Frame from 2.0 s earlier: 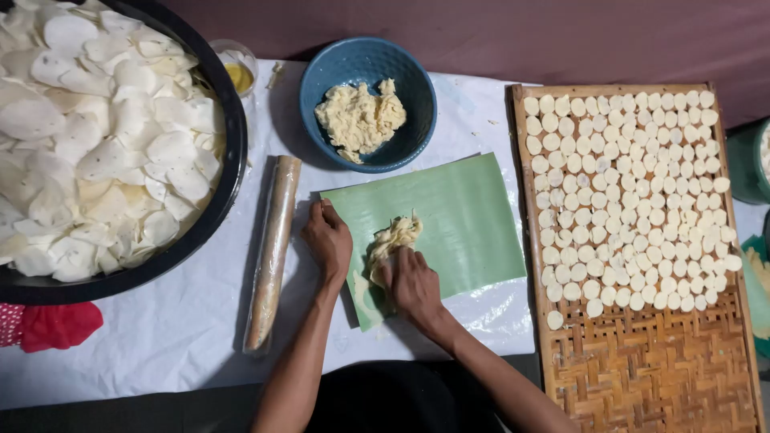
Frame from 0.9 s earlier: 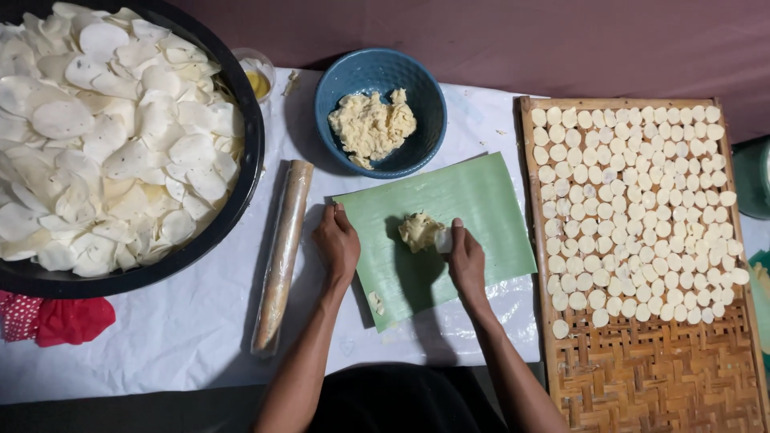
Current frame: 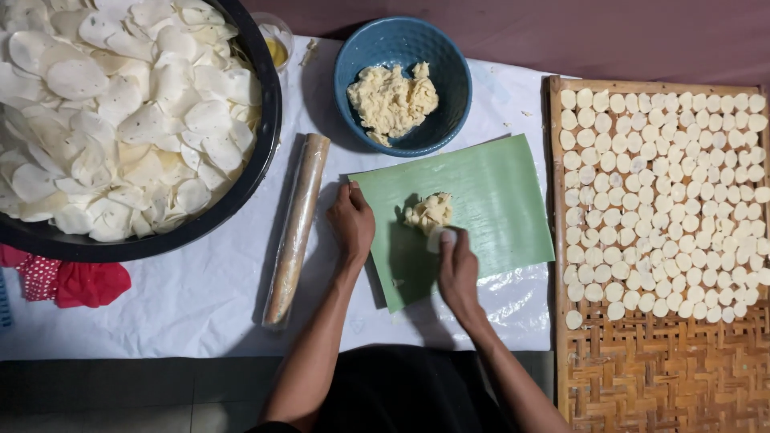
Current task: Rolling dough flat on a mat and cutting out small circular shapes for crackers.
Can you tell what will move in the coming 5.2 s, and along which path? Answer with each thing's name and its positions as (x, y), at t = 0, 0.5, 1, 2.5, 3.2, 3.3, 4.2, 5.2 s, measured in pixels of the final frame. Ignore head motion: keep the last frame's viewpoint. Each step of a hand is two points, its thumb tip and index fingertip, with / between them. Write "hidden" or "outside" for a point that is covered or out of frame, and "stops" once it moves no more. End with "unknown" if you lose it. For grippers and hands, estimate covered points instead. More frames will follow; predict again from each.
plastic-wrapped wooden rolling pin: (296, 231) (296, 231) (296, 231) (296, 231) (402, 232) (428, 225) (425, 205) (429, 207)
green mat: (452, 220) (450, 213) (457, 222) (457, 222) (448, 212) (480, 187) stops
main lump of dough: (430, 213) (430, 213) (436, 214) (454, 207) (453, 194) stops
small round white cutter: (439, 239) (492, 149) (487, 101) stops
left hand: (355, 186)/(363, 197) (389, 288)/(388, 273) (414, 223)/(420, 220) (362, 230)/(361, 214) (372, 266)/(362, 233) (394, 241)/(397, 215) (401, 186)/(379, 166) (400, 191)/(377, 162)
right hand: (447, 236)/(442, 234) (471, 156)/(501, 137) (448, 196)/(446, 190) (434, 224)/(434, 215) (491, 207)/(496, 186) (516, 188)/(518, 177) (447, 174)/(450, 145) (446, 183)/(456, 154)

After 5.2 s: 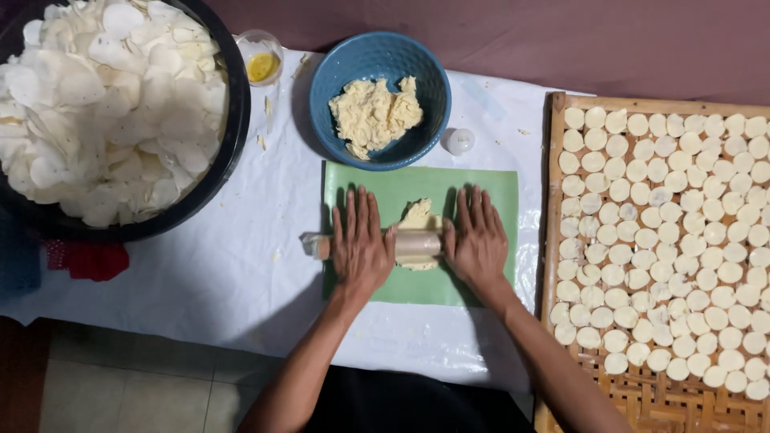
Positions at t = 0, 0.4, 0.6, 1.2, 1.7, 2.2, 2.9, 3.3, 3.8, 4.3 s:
plastic-wrapped wooden rolling pin: (403, 244) (397, 245) (401, 231) (408, 269) (405, 267) (403, 255) (399, 262) (398, 253) (420, 278) (406, 279)
green mat: (420, 236) (420, 236) (420, 236) (420, 236) (420, 236) (420, 236) (415, 224) (414, 241) (413, 258) (405, 275)
left hand: (393, 222)/(372, 193) (391, 240)/(369, 210) (375, 208)/(354, 187) (389, 286)/(374, 255) (388, 290)/(371, 257) (383, 241)/(366, 215) (384, 279)/(377, 250) (384, 270)/(378, 243) (402, 298)/(394, 267) (391, 285)/(369, 255)
right hand: (446, 219)/(461, 190) (438, 240)/(462, 207) (440, 192)/(471, 170) (447, 278)/(460, 246) (445, 280)/(453, 249) (439, 231)/(456, 199) (442, 176)/(436, 140) (461, 194)/(453, 163) (433, 203)/(424, 181) (433, 261)/(445, 226)

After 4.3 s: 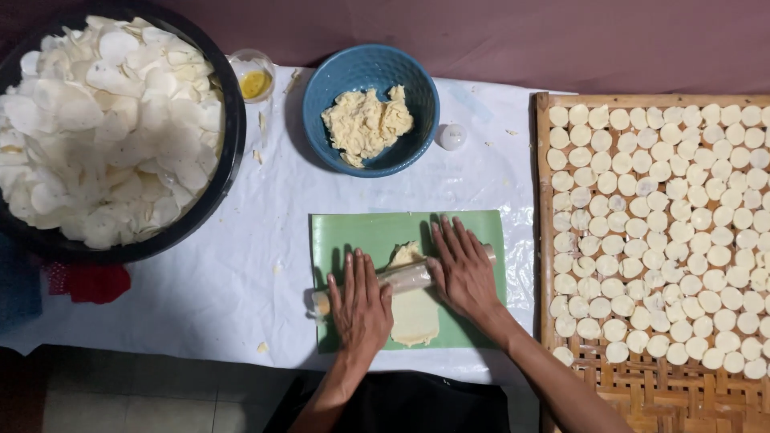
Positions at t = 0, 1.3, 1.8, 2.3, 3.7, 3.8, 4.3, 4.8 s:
plastic-wrapped wooden rolling pin: (403, 279) (390, 265) (393, 255) (386, 252) (377, 243) (363, 237) (345, 253) (370, 295)
green mat: (409, 280) (409, 280) (409, 280) (409, 280) (362, 253) (347, 258) (331, 270) (331, 270)
left hand: (389, 286)/(365, 257) (380, 265)/(351, 237) (383, 257)/(354, 229) (368, 277)/(354, 251) (343, 265)/(341, 237) (332, 266)/(326, 238) (301, 246)/(278, 226) (362, 340)/(329, 314)
right hand: (428, 259)/(438, 224) (413, 241)/(428, 203) (415, 234)/(428, 194) (418, 217)/(424, 194) (460, 243)/(466, 239) (445, 269)/(453, 264) (337, 210)/(351, 191) (389, 288)/(388, 249)

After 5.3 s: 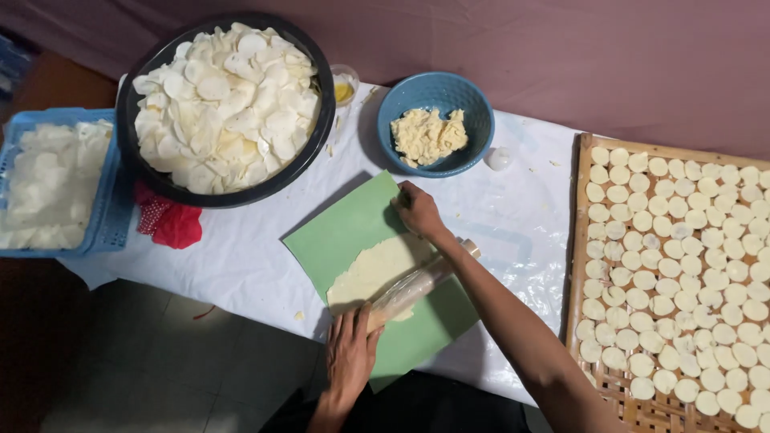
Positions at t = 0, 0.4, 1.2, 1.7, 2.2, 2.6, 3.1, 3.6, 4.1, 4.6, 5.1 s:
plastic-wrapped wooden rolling pin: (409, 290) (473, 298) (477, 289) (468, 316) (454, 287) (488, 270) (489, 279) (477, 283) (483, 285) (480, 297) (478, 288)
green mat: (385, 277) (475, 273) (473, 297) stops
left hand: (382, 330)/(367, 302) (434, 316)/(436, 289) (438, 292)/(449, 272) (438, 311)/(432, 279) (422, 300)/(411, 273) (461, 280)/(453, 255) (459, 283)/(462, 262) (480, 270)/(480, 248) (479, 290)/(481, 260) (469, 283)/(465, 254) (475, 270)/(462, 239)
right hand: (396, 203)/(395, 191) (546, 231)/(551, 225) (530, 269)/(544, 256) (499, 335)/(528, 303) (553, 317)/(560, 310) (525, 325)/(541, 311) (475, 325)/(497, 302) (527, 268)/(548, 248) (532, 288)/(547, 265) (518, 302)/(544, 277) (521, 279)/(545, 252)

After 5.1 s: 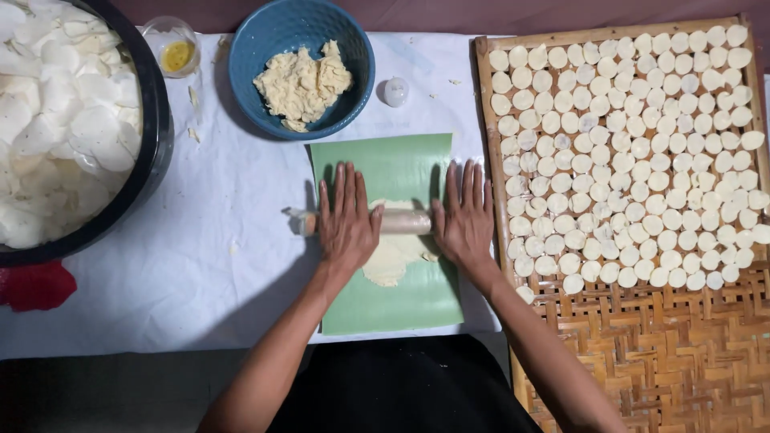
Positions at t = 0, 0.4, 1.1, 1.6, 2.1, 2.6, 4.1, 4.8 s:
plastic-wrapped wooden rolling pin: (391, 221) (392, 260) (389, 276) (376, 246) (375, 233) (369, 201) (356, 206) (330, 193)
green mat: (387, 235) (387, 235) (387, 235) (387, 235) (362, 226) (382, 218) (382, 218) (386, 224)
small piece of dough: hidden hidden hidden hidden hidden hidden (326, 88) (347, 164)
left hand: (383, 203)/(360, 172) (370, 278)/(361, 253) (359, 275)/(341, 243) (367, 261)/(344, 227) (359, 252)/(338, 230) (353, 224)/(335, 202) (345, 230)/(323, 219) (301, 225)/(285, 206)
right hand: (432, 199)/(450, 162) (445, 265)/(449, 240) (430, 263)/(446, 228) (416, 189)/(436, 164) (402, 123)/(402, 118) (339, 79)/(311, 41) (370, 97)/(367, 81) (412, 129)/(398, 113)

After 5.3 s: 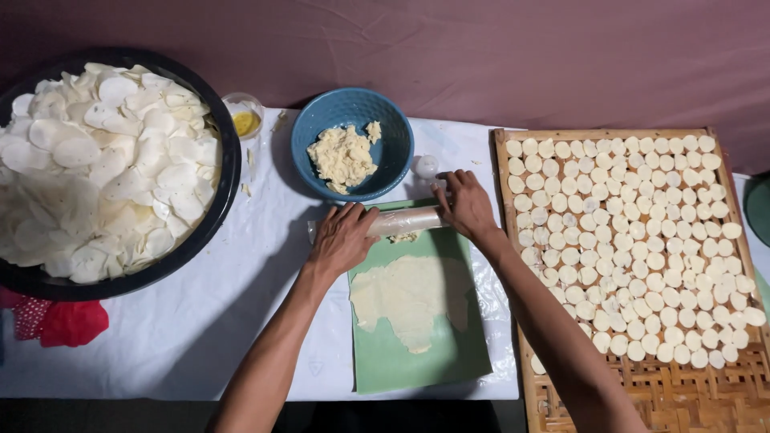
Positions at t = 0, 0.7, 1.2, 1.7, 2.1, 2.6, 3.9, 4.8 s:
plastic-wrapped wooden rolling pin: (392, 223) (394, 232) (394, 230) (395, 247) (393, 252) (396, 254) (405, 246) (404, 265)
left hand: (373, 234)/(376, 213) (389, 235)/(369, 208) (372, 220)/(359, 223) (385, 251)/(367, 227) (385, 266)/(367, 238) (364, 244)/(344, 220) (387, 263)/(372, 243) (393, 279)/(374, 260)
right hand: (438, 190)/(440, 180) (437, 205)/(443, 171) (436, 192)/(454, 166) (433, 225)/(451, 186) (435, 234)/(452, 200) (426, 216)/(443, 183) (438, 227)/(451, 186) (440, 242)/(453, 199)

